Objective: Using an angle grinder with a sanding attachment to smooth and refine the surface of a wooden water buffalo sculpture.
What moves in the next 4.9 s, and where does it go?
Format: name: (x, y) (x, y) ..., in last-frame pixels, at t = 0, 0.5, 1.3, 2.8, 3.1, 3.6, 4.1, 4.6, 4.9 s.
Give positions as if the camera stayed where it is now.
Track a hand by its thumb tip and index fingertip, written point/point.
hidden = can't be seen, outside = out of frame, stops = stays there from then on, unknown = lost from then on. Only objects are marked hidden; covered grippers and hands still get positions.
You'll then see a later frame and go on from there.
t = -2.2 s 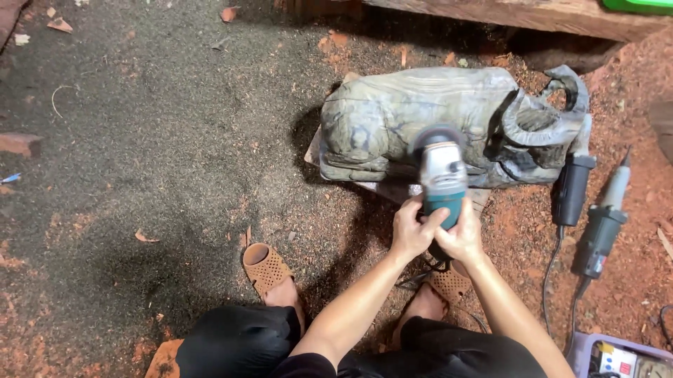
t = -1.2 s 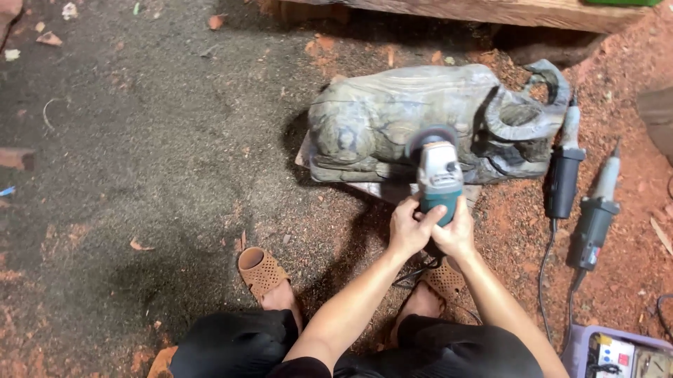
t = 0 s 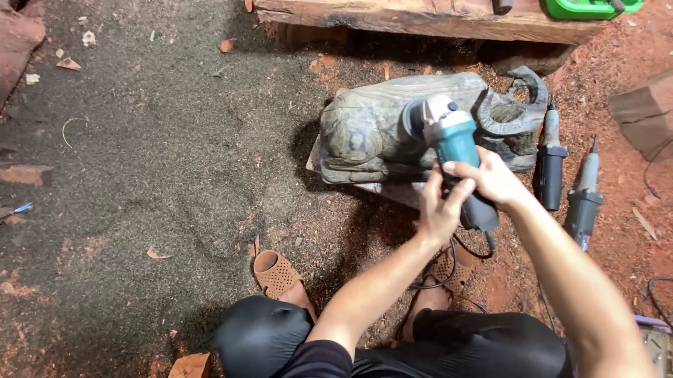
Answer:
teal and silver angle grinder: (455, 153) (460, 132) (458, 103) (440, 114) (440, 111) (445, 122) (440, 121) (427, 100) (424, 101)
left hand: (480, 177)/(467, 162) (468, 164)/(463, 144) (469, 143)/(458, 106) (419, 164)/(423, 104) (416, 159)/(423, 105) (418, 160)/(430, 108) (419, 162)/(431, 111) (404, 143)/(412, 94) (398, 143)/(408, 105)
right hand: (440, 171)/(451, 168) (439, 155)/(469, 144) (448, 112)/(461, 114) (420, 115)/(432, 117) (423, 114)/(434, 116) (425, 122)/(441, 123) (417, 124)/(432, 122) (413, 99)/(421, 104) (413, 102)/(417, 109)

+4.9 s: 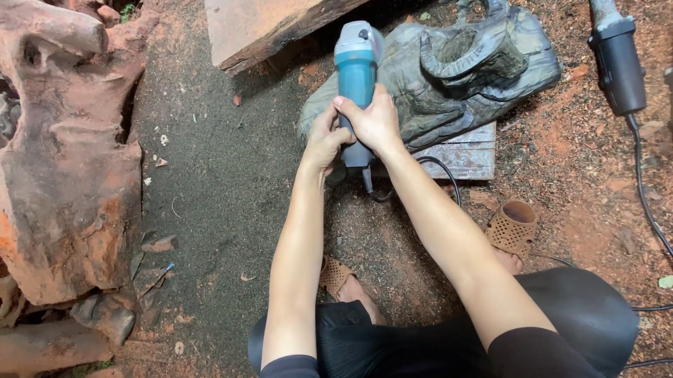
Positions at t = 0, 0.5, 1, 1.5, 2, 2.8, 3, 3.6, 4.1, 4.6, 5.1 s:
teal and silver angle grinder: (356, 88) (382, 98) (380, 103) (386, 106) (391, 109) (391, 111) (391, 110) (388, 114) (388, 107) (359, 114) (369, 122)
left hand: (351, 138)/(350, 98) (378, 150)/(369, 96) (380, 150)/(363, 100) (377, 145)/(368, 106) (388, 155)/(374, 110) (387, 154)/(372, 111) (388, 155)/(373, 111) (387, 158)/(372, 115) (382, 152)/(368, 106) (367, 155)/(346, 116) (371, 167)/(351, 124)
right hand: (336, 100)/(358, 96) (364, 112)/(388, 99) (364, 118)/(388, 96) (369, 124)/(390, 103) (373, 124)/(396, 106) (374, 124)/(394, 115) (375, 123)/(395, 113) (373, 126)/(391, 118) (368, 122)/(391, 111) (348, 124)/(365, 119) (355, 132)/(373, 127)

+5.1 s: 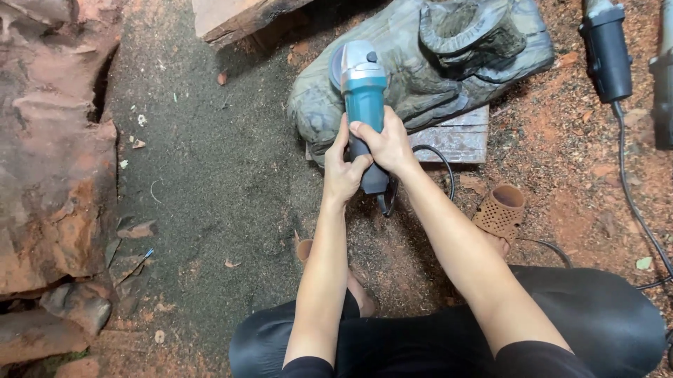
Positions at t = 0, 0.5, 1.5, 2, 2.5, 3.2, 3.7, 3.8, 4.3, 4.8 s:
teal and silver angle grinder: (365, 111) (366, 114) (323, 109) (339, 87) (320, 91) (354, 61) (357, 59) (341, 71) (364, 75) (358, 69)
left hand: (368, 158)/(346, 114) (371, 161)/(348, 118) (354, 144)/(327, 114) (352, 126)/(336, 100) (343, 122)/(330, 102) (365, 88)/(360, 73) (365, 98)/(364, 77) (361, 110)/(353, 91) (357, 122)/(354, 90) (352, 112)/(344, 79)
right hand: (351, 122)/(369, 117) (346, 132)/(367, 119) (303, 125)/(327, 119) (318, 107)/(341, 107) (300, 119)/(334, 109) (363, 74)/(379, 58) (358, 69)/(387, 61) (334, 90)/(367, 87) (339, 92)/(373, 87) (331, 83)/(356, 80)

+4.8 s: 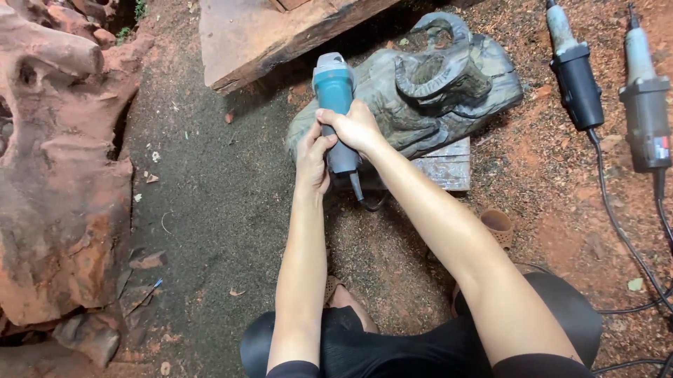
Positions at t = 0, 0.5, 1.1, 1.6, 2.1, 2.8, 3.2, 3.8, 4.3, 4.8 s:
teal and silver angle grinder: (335, 105) (338, 99) (359, 104) (342, 111) (349, 117) (338, 120) (330, 113) (341, 101) (315, 106) (334, 101)
left hand: (332, 140)/(326, 113) (329, 135)/(326, 106) (348, 146)/(345, 114) (344, 148)/(330, 118) (347, 155)/(335, 121) (340, 157)/(326, 125) (322, 149)/(316, 122) (327, 135)/(323, 112) (315, 137)/(310, 115) (328, 132)/(323, 110)
right hand: (311, 115)/(335, 114) (317, 105)/(347, 105) (341, 115)/(364, 113) (327, 119)/(343, 119) (335, 127)/(353, 125) (322, 128)/(341, 128) (311, 123)/(334, 123) (317, 108)/(344, 112) (293, 108)/(313, 118) (316, 102)/(337, 111)

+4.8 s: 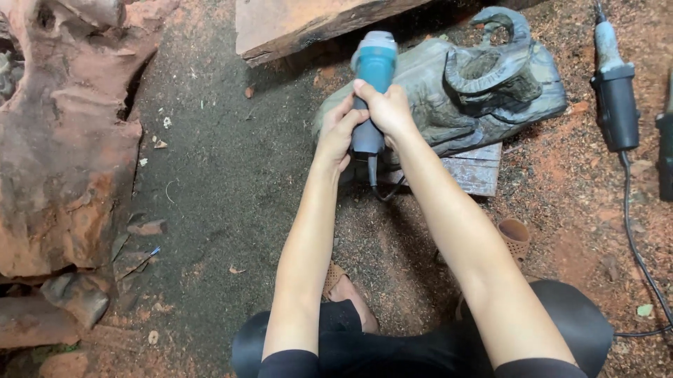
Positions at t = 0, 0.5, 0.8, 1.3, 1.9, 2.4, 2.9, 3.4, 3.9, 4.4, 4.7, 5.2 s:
teal and silver angle grinder: (373, 82) (377, 85) (365, 96) (397, 106) (382, 122) (391, 131) (394, 132) (398, 126) (397, 136) (399, 144) (379, 153) (386, 126)
left hand: (364, 115)/(359, 91) (367, 123)/(364, 100) (368, 134)/(355, 106) (391, 146)/(377, 112) (396, 168)/(371, 135) (401, 175)/(376, 140) (401, 177)/(375, 141) (404, 168)/(379, 132) (412, 183)/(382, 145) (410, 191)/(382, 152) (392, 189)/(373, 152) (388, 159)/(387, 132)
right hand: (355, 81)/(373, 94) (351, 93)/(373, 100) (354, 96)/(367, 110) (379, 112)/(393, 120) (379, 131)/(389, 134) (383, 141)/(390, 139) (380, 150)/(395, 141) (381, 143)/(395, 136) (387, 152)/(390, 144) (380, 165)/(394, 147) (375, 180)/(393, 154) (381, 154)/(408, 126)

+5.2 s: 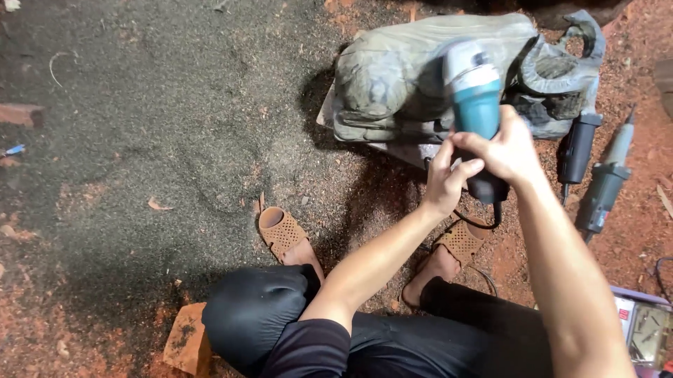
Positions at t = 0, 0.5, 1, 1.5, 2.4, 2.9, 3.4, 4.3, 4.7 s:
teal and silver angle grinder: (476, 116) (477, 120) (455, 137) (448, 151) (463, 126) (434, 140) (437, 135) (458, 134) (469, 132)
left hand: (486, 160)/(472, 122) (468, 154)/(465, 131) (470, 152)/(437, 141) (416, 166)/(419, 158) (410, 246)/(401, 265) (414, 212)/(416, 194) (427, 194)/(411, 171) (451, 172)/(445, 134) (467, 162)/(460, 131)
right hand: (450, 142)/(481, 122) (450, 148)/(486, 124) (440, 148)/(452, 137) (425, 164)/(444, 146) (453, 153)/(457, 133) (430, 167)/(430, 150) (426, 151)/(436, 133) (438, 147)/(448, 136) (451, 139)/(457, 131)

